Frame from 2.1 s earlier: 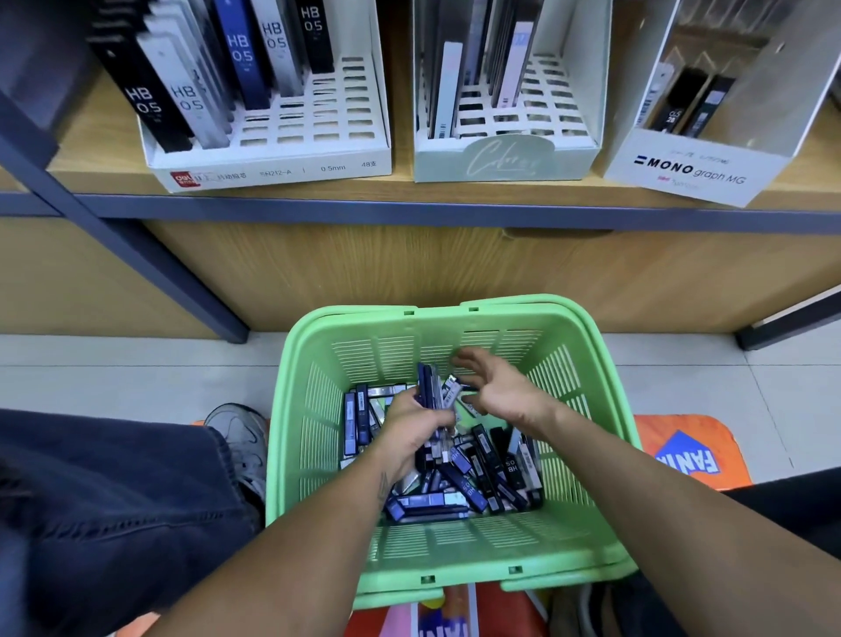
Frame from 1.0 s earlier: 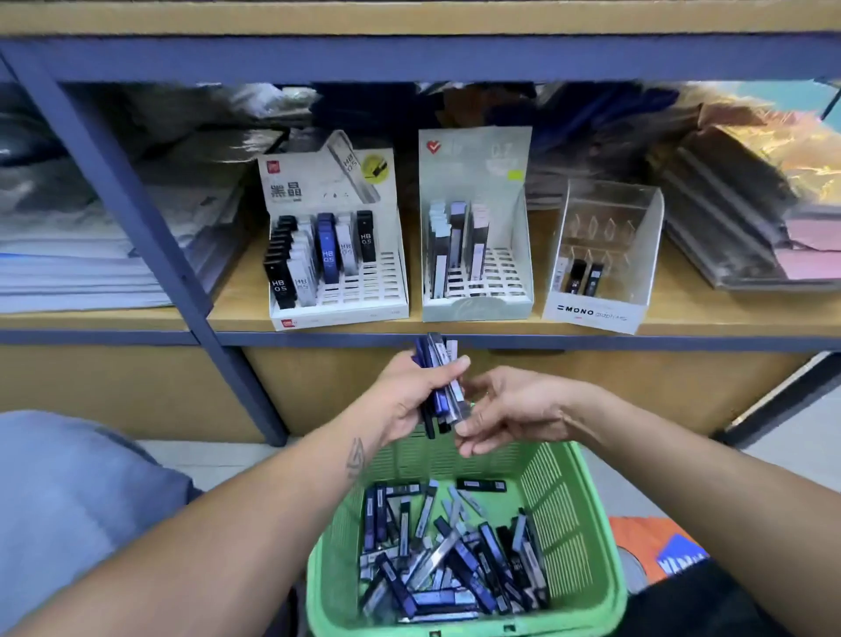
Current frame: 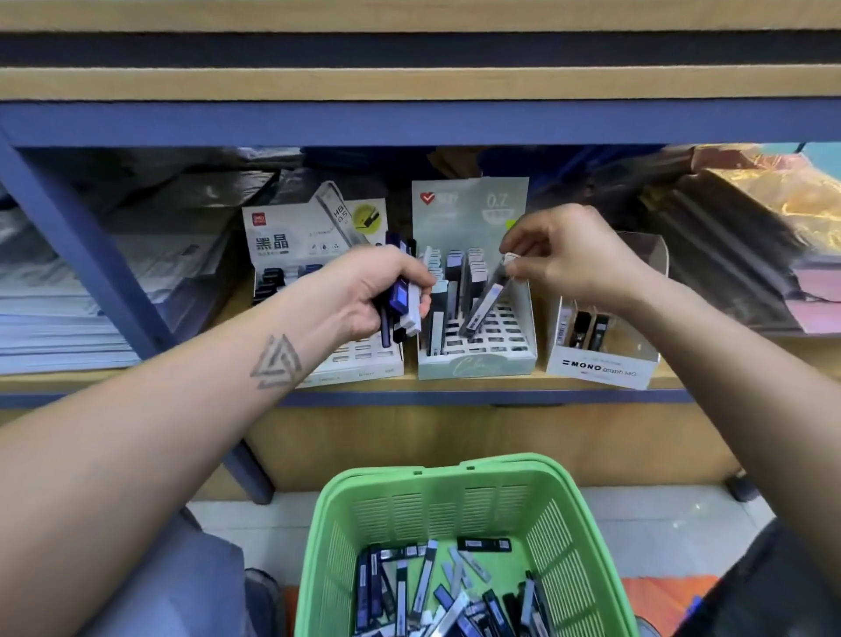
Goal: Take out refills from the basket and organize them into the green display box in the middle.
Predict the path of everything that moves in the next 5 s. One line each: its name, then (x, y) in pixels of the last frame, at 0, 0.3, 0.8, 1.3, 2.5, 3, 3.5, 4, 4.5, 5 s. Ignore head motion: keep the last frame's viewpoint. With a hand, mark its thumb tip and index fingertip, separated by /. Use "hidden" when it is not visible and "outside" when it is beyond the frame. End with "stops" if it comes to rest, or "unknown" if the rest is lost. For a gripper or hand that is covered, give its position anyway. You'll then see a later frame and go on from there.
bunch of lead refill cases: (399, 297) (410, 288) (409, 282) (411, 297) (396, 273) (520, 310) (535, 335) (518, 329) (521, 334) (520, 336)
long grey refill case with pink label: (488, 297) (492, 295) (479, 313) (490, 291) stops
small white refill case: hidden hidden hidden hidden (458, 273) (609, 282) (588, 307) (600, 312) (566, 332) hidden
left hand: (428, 292)/(427, 285) (436, 281)/(434, 277) (439, 279)/(437, 274) (446, 298)/(447, 295) (433, 288)/(426, 266) (568, 321)/(548, 309) (573, 351)/(558, 333) (550, 341)/(542, 328) (553, 345)/(549, 336) (552, 343)/(552, 337)
right hand: (505, 266)/(502, 251) (507, 268)/(505, 258) (489, 274)/(481, 271) (462, 260)/(455, 260) (485, 299)/(482, 274) (632, 266)/(631, 258) (607, 304)/(606, 287) (610, 297)/(615, 291) (577, 325)/(572, 324) (568, 309)/(564, 301)

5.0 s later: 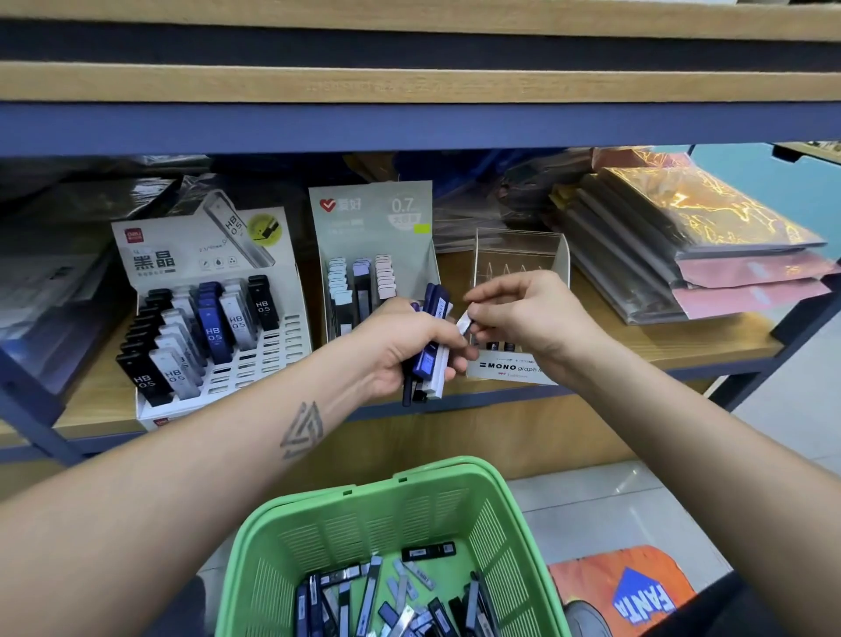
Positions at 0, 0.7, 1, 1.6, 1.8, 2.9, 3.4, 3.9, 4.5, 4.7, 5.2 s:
bunch of lead refill cases: (428, 344) (439, 337) (446, 337) (433, 339) (433, 341) (426, 344) (429, 347) (434, 350) (434, 345) (429, 345) (436, 341)
small black refill case: (465, 322) (498, 319) (503, 318) (513, 325) (504, 333) hidden hidden (494, 333) stops
small white refill case: hidden hidden hidden hidden hidden (452, 362) (481, 331) (512, 293) (489, 320) (484, 318) (482, 334)
left hand: (459, 349)/(461, 342) (474, 352)/(470, 332) (481, 351)/(475, 329) (465, 347)/(461, 334) (463, 348)/(461, 334) (460, 337)/(450, 337) (468, 349)/(452, 335) (473, 358)/(460, 349) (473, 346)/(459, 333) (468, 345)/(461, 337) (479, 346)/(456, 328)
right hand: (473, 313)/(469, 305) (521, 330)/(520, 307) (526, 317)/(525, 296) (527, 314)/(525, 305) (508, 330)/(506, 320) (456, 374)/(459, 350) (493, 335)/(481, 332) (529, 287)/(530, 274) (511, 315)/(501, 297) (512, 321)/(499, 293) (480, 343)/(484, 337)

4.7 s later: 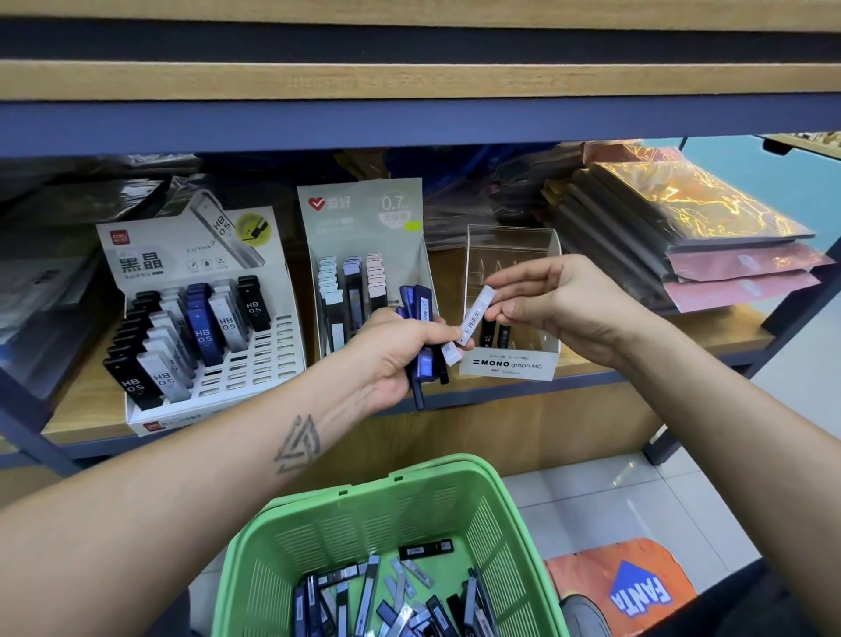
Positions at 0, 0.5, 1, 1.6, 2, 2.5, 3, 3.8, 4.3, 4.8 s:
bunch of lead refill cases: (420, 343) (427, 339) (420, 344) (418, 339) (408, 339) (421, 343) (419, 352) (417, 345) (384, 327) (382, 334)
small white refill case: (451, 352) (452, 361) (443, 367) (447, 362) (456, 342) (480, 290) (484, 277) (469, 279) stops
small black refill case: hidden hidden hidden hidden (437, 359) (436, 373) (434, 384) (435, 376) (411, 348) (438, 316)
left hand: (460, 342)/(452, 334) (470, 344)/(448, 325) (458, 350)/(437, 330) (455, 343)/(435, 326) (449, 333)/(428, 321) (459, 352)/(440, 330) (456, 363)/(437, 338) (448, 352)/(436, 334) (419, 322)/(402, 303) (415, 309)/(416, 321)
right hand: (503, 318)/(490, 289) (472, 340)/(476, 334) (483, 312)/(478, 298) (472, 318)/(466, 309) (469, 360)/(464, 340) (505, 288)/(500, 265) (495, 259)/(493, 246) (482, 272)/(472, 265) (405, 372)/(428, 349) (461, 328)/(446, 315)

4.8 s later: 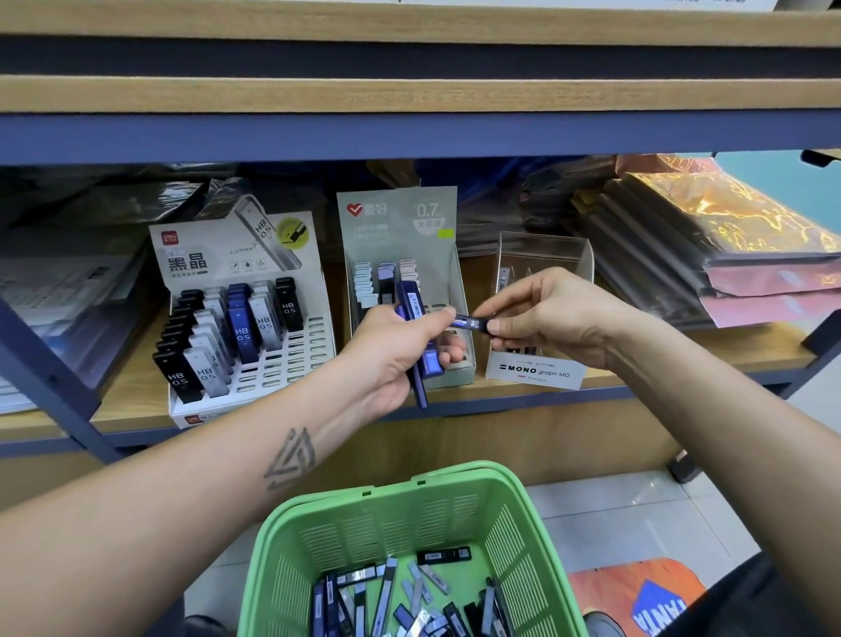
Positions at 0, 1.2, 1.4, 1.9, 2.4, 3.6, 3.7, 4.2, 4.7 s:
bunch of lead refill cases: (417, 339) (454, 350) (453, 350) (453, 352) (454, 354) (448, 364) (443, 363) (366, 312) (259, 296)
small black refill case: (472, 323) (530, 333) (532, 324) (529, 333) (529, 337) hidden hidden hidden hidden
blue HB 0.5 refill case: hidden hidden hidden hidden hidden (464, 346) (464, 344) (456, 320) (347, 284)
left hand: (450, 316)/(450, 327) (493, 335)/(486, 340) (492, 336)/(485, 341) (492, 338)/(487, 343) (493, 341)/(487, 346) (505, 344)/(494, 350) (499, 331)/(487, 346) (412, 287)/(412, 302) (304, 296)/(297, 293)
right hand: (494, 336)/(480, 322) (535, 324)/(534, 316) (537, 316)/(533, 308) (525, 327)/(519, 318) (525, 338)/(509, 318) (461, 324)/(462, 307) (466, 309)/(471, 297) (424, 296)/(417, 289) (385, 285)/(382, 265)

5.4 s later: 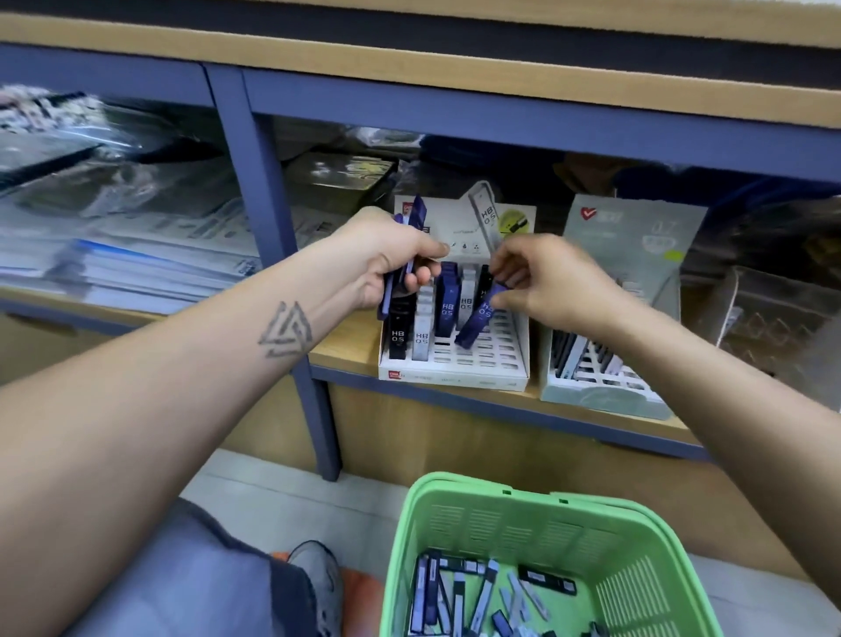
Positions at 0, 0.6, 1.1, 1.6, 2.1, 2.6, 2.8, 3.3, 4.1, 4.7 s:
bunch of lead refill cases: (403, 255) (408, 250) (426, 265) (462, 303) (409, 272) (391, 265) (400, 269) (390, 287) (395, 287) (403, 289)
blue HB 0.5 refill case: (481, 315) (445, 307) (446, 315) stops
blue HB 0.5 refill case: hidden hidden (436, 259) (498, 303) (478, 284) (473, 281) (465, 307) (450, 320) stops
small light blue refill case: hidden hidden hidden (481, 296) (422, 275) (421, 261) (421, 254) (410, 286) (431, 291) (464, 287)
left hand: (441, 257)/(437, 258) (451, 249)/(440, 250) (450, 253)/(456, 254) (506, 294)/(514, 309) (448, 266)/(450, 279) (439, 246)/(432, 259) (447, 239)/(440, 260) (426, 270)/(429, 286) (437, 282)/(439, 292) (447, 294)/(449, 303)
right hand: (488, 301)/(490, 282) (452, 295)/(450, 284) (476, 295)/(458, 278) (524, 287)/(517, 264) (510, 265)/(501, 252) (500, 255)/(496, 240) (481, 282)/(483, 270) (454, 295)/(454, 289) (466, 295)/(454, 270) (484, 284)/(483, 269)

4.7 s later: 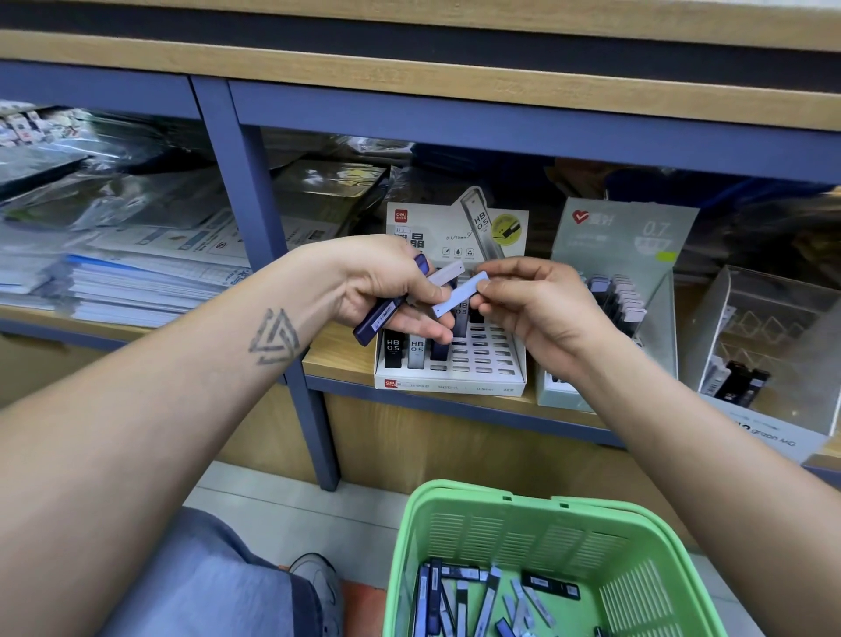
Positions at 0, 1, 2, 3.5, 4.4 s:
bunch of lead refill cases: (398, 297) (617, 301) (683, 371) (638, 364) (658, 355)
small light blue refill case: (460, 294) (740, 281) (808, 400) (798, 401) (798, 401)
small white refill case: (444, 276) (666, 255) (729, 334) (726, 351) (785, 308)
left hand: (443, 302)/(445, 310) (671, 278)/(667, 300) (734, 356)/(735, 374) (702, 365)/(703, 371) (706, 335)/(706, 348)
right hand: (480, 290)/(478, 275) (768, 249)/(732, 263) (818, 379)/(810, 372) (757, 343)/(749, 326) (808, 290)/(816, 278)

